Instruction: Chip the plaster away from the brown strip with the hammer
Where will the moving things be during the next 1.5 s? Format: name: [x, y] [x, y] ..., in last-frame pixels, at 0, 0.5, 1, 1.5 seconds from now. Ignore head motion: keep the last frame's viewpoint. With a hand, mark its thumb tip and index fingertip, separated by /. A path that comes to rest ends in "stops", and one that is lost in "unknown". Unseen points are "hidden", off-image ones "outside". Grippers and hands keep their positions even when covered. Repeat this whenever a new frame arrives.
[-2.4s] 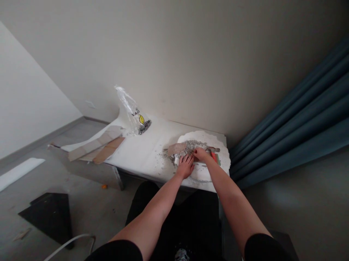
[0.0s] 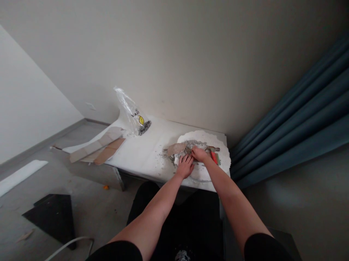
right hand: [193, 153]/[192, 153] [205, 149]/[203, 150] [208, 159]/[207, 157] [204, 224]/[204, 216]

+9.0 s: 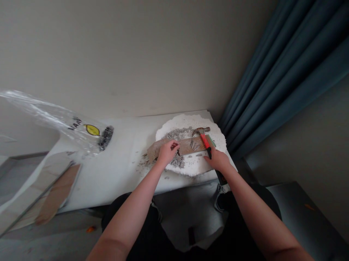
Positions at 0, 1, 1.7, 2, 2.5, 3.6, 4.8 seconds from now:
claw hammer with red and black handle: [209, 149] [209, 150] [209, 150] [209, 150] [210, 149] [210, 150] [217, 142]
right hand: [205, 156]/[212, 150] [205, 156]/[211, 149] [205, 156]/[211, 150] [205, 156]/[211, 150] [209, 155]/[213, 149] [208, 154]/[212, 148] [214, 146]/[213, 140]

